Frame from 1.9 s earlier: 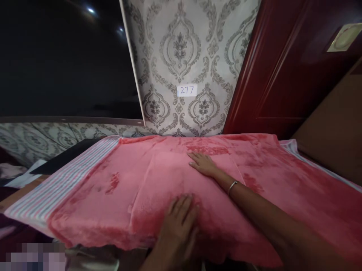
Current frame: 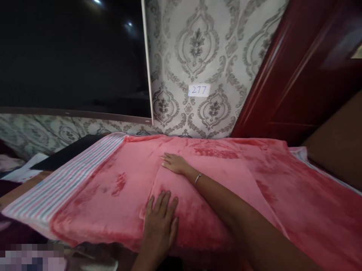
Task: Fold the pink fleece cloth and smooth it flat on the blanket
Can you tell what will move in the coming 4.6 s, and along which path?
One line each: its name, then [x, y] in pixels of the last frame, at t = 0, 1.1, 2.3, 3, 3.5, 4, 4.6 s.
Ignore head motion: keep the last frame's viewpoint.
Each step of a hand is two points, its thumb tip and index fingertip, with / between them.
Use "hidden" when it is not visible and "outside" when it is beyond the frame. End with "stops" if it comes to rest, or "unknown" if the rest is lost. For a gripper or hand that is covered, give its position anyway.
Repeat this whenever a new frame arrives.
folded pink fleece cloth: [204, 192] [204, 192] [204, 192] [204, 192] [203, 198] [206, 199] [219, 134]
left hand: [171, 215]/[177, 200] [242, 182]/[245, 173] [227, 171]/[228, 163] [213, 169]/[212, 158] [171, 155]/[164, 154] unknown
right hand: [161, 164]/[160, 157] [235, 225]/[226, 203] [237, 222]/[227, 201] [219, 217]/[207, 197] [247, 170]/[244, 169] [240, 168]/[239, 174] [271, 136]/[273, 126]

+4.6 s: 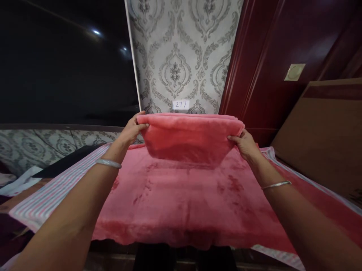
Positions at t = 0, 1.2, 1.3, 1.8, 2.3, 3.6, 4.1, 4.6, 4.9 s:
folded pink fleece cloth: [189, 138] [185, 184] stops
left hand: [149, 127]/[148, 115] [168, 193]/[169, 176] [173, 201]/[173, 182] [172, 207]/[175, 192] [176, 227]/[185, 208] [159, 212]/[160, 198] [155, 209]/[158, 193] [221, 231]/[224, 208] [218, 232]/[225, 214]
right hand: [225, 138]/[228, 130] [200, 195]/[196, 179] [195, 200]/[190, 185] [192, 200]/[186, 187] [182, 176]/[178, 167] [156, 167]/[155, 161] [163, 173]/[160, 163] [204, 184]/[198, 174] [208, 169]/[205, 162]

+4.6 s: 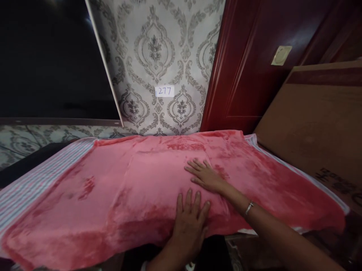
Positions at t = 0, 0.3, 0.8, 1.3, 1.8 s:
left hand: [207, 225]/[209, 202] [204, 226]/[211, 208] [210, 236]/[211, 210] [157, 206]/[154, 186] [147, 208]/[147, 191]
right hand: [189, 179]/[184, 168] [194, 161]/[191, 155] [195, 161]/[193, 154] [189, 197]/[184, 181] [199, 192]/[192, 182]

